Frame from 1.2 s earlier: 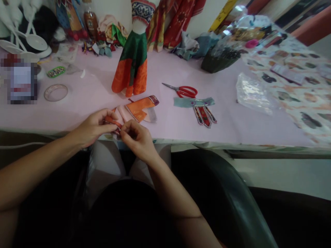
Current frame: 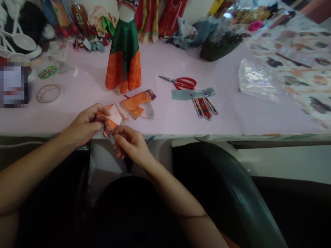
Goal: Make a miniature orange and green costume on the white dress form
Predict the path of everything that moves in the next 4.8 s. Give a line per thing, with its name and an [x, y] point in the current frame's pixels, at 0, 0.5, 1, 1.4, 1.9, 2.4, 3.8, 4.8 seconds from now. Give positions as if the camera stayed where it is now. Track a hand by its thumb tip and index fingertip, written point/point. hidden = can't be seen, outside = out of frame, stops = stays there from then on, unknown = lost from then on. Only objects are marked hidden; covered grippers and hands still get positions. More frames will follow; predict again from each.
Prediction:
left hand: [106, 127]/[106, 115] [106, 127]/[108, 117] [113, 126]/[108, 118] [114, 126]/[108, 119] [110, 118]/[108, 112] [110, 115]/[107, 121] [117, 132]/[111, 128] [117, 132]/[112, 130]
right hand: [110, 135]/[113, 136] [117, 124]/[115, 134] [117, 125]/[117, 135] [113, 126]/[113, 130] [119, 124]/[118, 134] [120, 124]/[120, 132] [117, 126]/[118, 135] [118, 135]/[119, 138]

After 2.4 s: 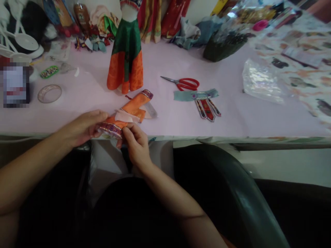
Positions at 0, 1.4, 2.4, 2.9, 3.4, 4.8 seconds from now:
left hand: [111, 116]/[108, 122] [118, 133]/[112, 129] [118, 133]/[113, 131] [115, 133]/[111, 131] [116, 132]/[113, 133] [117, 133]/[112, 133]
right hand: [122, 125]/[121, 133] [118, 127]/[119, 137] [119, 137]/[120, 139] [119, 136]/[121, 139] [118, 136]/[121, 139] [115, 131]/[122, 138]

